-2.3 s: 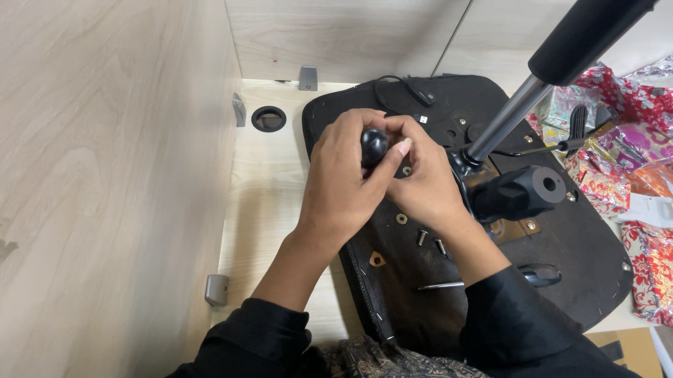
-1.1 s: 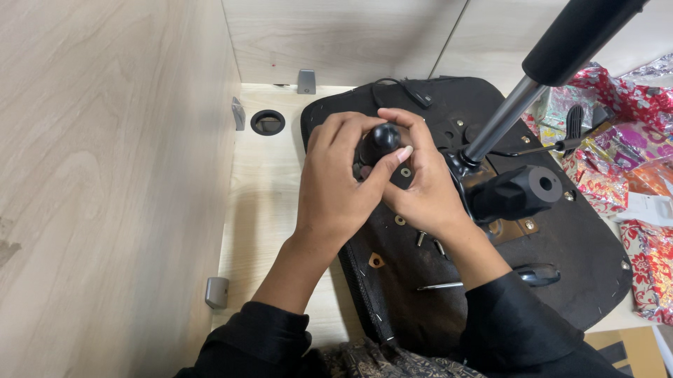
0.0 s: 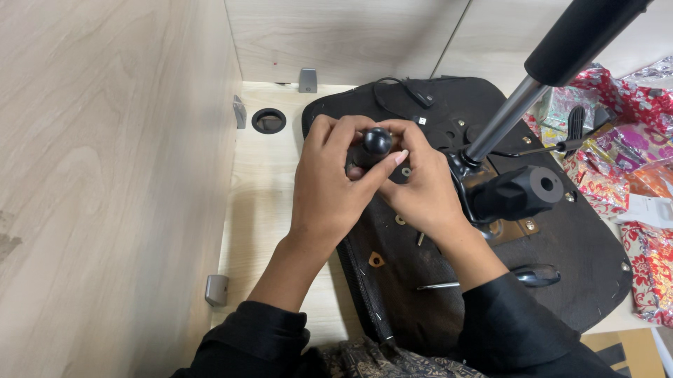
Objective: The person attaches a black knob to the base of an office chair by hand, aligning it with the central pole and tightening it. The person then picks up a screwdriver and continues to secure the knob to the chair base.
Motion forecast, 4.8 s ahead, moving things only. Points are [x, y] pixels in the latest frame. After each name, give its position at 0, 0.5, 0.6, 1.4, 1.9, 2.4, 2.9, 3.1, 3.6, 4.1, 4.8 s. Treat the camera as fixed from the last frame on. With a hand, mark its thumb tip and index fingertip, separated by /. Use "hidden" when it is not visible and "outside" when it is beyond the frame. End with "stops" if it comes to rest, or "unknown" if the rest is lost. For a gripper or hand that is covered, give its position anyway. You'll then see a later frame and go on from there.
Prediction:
smaller black-handled screwdriver: [370, 149] [368, 146] [373, 154] [382, 157] [377, 154] [371, 159] [371, 163] [383, 167] [366, 166] [389, 164] [366, 158]
left hand: [398, 159]/[372, 130] [392, 160]/[368, 128] [403, 167]/[376, 129] [404, 169]/[388, 140] [405, 170]/[376, 142] [402, 171]/[400, 128] [410, 167]/[401, 144] [403, 181]/[406, 130] [406, 175]/[386, 145] [406, 181]/[404, 140] [416, 178]/[391, 155]
right hand: [363, 173]/[378, 130] [373, 172]/[381, 114] [371, 184]/[380, 122] [361, 183]/[369, 148] [377, 186]/[363, 157] [375, 182]/[364, 173] [370, 190]/[362, 169] [378, 192]/[364, 173] [368, 196]/[365, 162] [386, 187]/[379, 176] [364, 185]/[365, 169]

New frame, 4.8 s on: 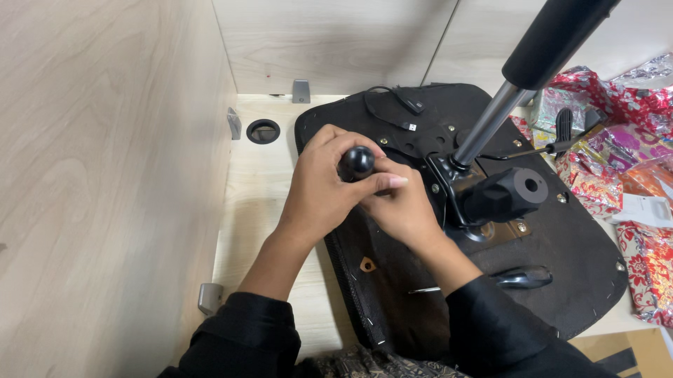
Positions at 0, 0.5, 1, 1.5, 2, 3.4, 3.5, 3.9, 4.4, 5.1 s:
smaller black-handled screwdriver: [355, 166] [360, 147] [361, 167] [343, 144] [363, 158] [337, 132] [332, 131] [311, 131] [346, 164] [377, 212]
larger black-handled screwdriver: [498, 280] [498, 280] [498, 280] [498, 280] [498, 280] [498, 280] [498, 280] [498, 280] [498, 280] [477, 293]
black office chair seat with gas-lift pole: [456, 214] [456, 214] [456, 214] [456, 214] [456, 214] [456, 214] [456, 214] [456, 214] [456, 214] [452, 230]
small silver bolt: hidden hidden hidden hidden [342, 177] [346, 192] [349, 190] [392, 206] [404, 228] [434, 257]
left hand: [402, 183]/[378, 162] [388, 159]/[362, 132] [393, 184]/[392, 145] [375, 142]/[357, 127] [385, 178]/[380, 141] [367, 134]/[349, 107] [361, 126]/[344, 102] [337, 120]/[316, 99] [376, 165]/[362, 143] [409, 218]/[388, 179]
right hand: [355, 192]/[356, 176] [352, 181]/[350, 152] [364, 189]/[362, 183] [341, 175]/[357, 146] [370, 187]/[353, 165] [341, 194]/[346, 186] [346, 193]/[352, 187] [387, 213]/[389, 203] [397, 240]/[404, 222] [471, 271]/[469, 261]

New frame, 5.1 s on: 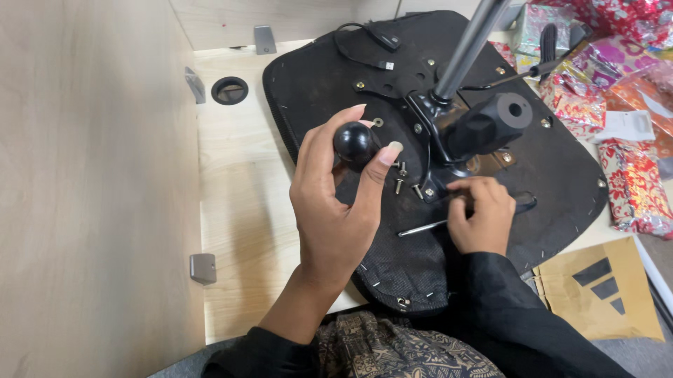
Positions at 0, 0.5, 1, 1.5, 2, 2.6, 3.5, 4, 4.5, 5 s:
smaller black-handled screwdriver: [356, 148] [418, 149] [445, 137] [490, 139] [524, 131] [510, 126] [499, 130] [502, 132] [499, 129] [504, 122]
larger black-handled screwdriver: [470, 214] [488, 213] [545, 190] [552, 161] [576, 129] stops
black office chair seat with gas-lift pole: [437, 158] [456, 157] [441, 152] [419, 159] [455, 154] [445, 143] stops
left hand: [392, 148]/[363, 109] [454, 149]/[426, 115] [479, 132]/[447, 104] [523, 135]/[486, 92] [553, 134]/[529, 86] [569, 131]/[565, 73] [555, 137]/[548, 84] [557, 137]/[555, 83] [559, 133]/[549, 83] [568, 118]/[548, 79]
right hand: [460, 197]/[456, 187] [440, 233]/[443, 214] [511, 198]/[508, 191] [528, 152]/[530, 146] [541, 130]/[538, 124] [520, 148]/[507, 137] [495, 161]/[479, 143] [496, 161]/[480, 143] [498, 157]/[484, 142] [505, 161]/[494, 141]

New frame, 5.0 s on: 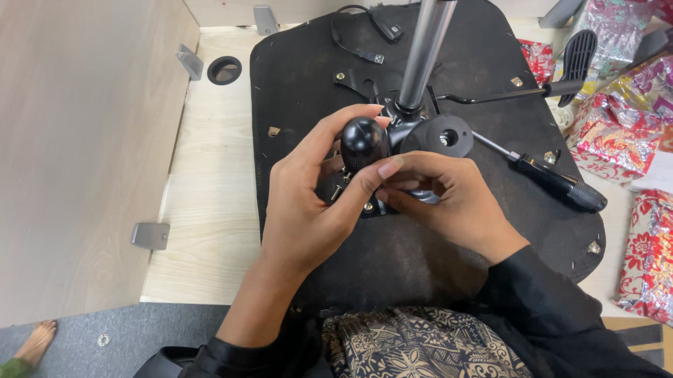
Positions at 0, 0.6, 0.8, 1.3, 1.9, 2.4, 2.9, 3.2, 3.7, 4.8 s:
smaller black-handled screwdriver: [365, 150] [395, 136] [399, 137] [404, 139] [410, 142] [403, 155] [413, 158] [401, 162] [384, 150] [352, 151]
left hand: [391, 161]/[377, 110] [418, 153]/[400, 84] [422, 154]/[404, 85] [421, 150]/[410, 93] [435, 148]/[402, 118] [415, 149]/[391, 105] [439, 150]/[416, 98] [459, 164]/[415, 81] [441, 81]/[423, 113] [397, 59]/[402, 121]
right hand: [392, 196]/[383, 171] [403, 179]/[399, 164] [403, 177]/[398, 165] [401, 177]/[397, 162] [379, 175]/[375, 154] [368, 172]/[366, 151] [364, 151]/[361, 131] [355, 148]/[365, 137] [344, 157]/[351, 123] [364, 182]/[372, 150]

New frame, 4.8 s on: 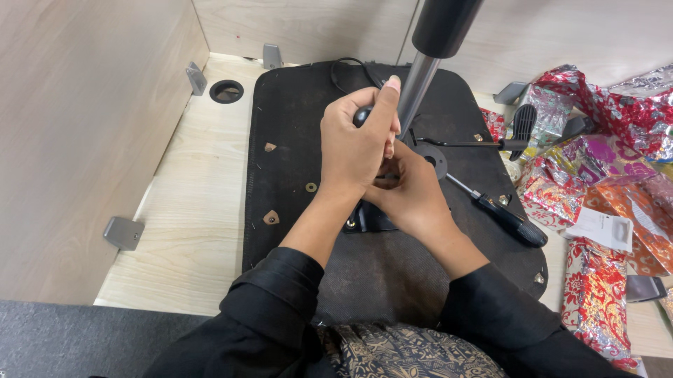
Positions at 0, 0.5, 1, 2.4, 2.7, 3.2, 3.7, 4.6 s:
smaller black-handled screwdriver: [367, 126] [293, 92] [316, 167] [312, 164] [312, 161] [293, 159] stops
larger black-handled screwdriver: [495, 212] [495, 212] [497, 205] [445, 215] [421, 186] [408, 180] [388, 166] [356, 153]
left hand: [395, 80]/[396, 129] [314, 34]/[328, 80] [291, 77]/[309, 118] [302, 180]/[295, 167] [303, 182]/[293, 158] [306, 176]/[299, 153] [400, 206]/[384, 135] [394, 163]/[388, 162]
right hand: [358, 186]/[366, 160] [408, 193]/[400, 191] [479, 223]/[499, 203] [439, 228]/[423, 206] [413, 173]/[405, 175] [402, 169]/[396, 175] [359, 164]/[375, 167] [370, 148]/[330, 120]

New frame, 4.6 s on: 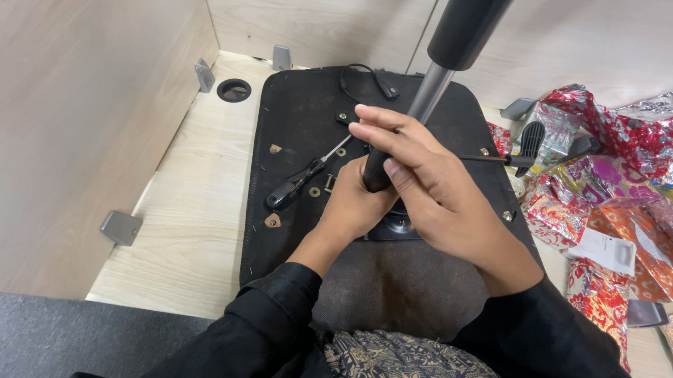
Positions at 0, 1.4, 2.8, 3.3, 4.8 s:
larger black-handled screwdriver: [376, 171] [377, 158] [387, 151] [377, 154] [380, 152]
left hand: [407, 179]/[400, 178] [408, 152]/[380, 131] [419, 160]/[412, 156] [411, 156]/[402, 152] [411, 153]/[395, 134]
right hand: [390, 165]/[351, 136] [368, 158]/[371, 127] [384, 135]/[399, 120] [391, 148]/[361, 119] [387, 141]/[377, 114]

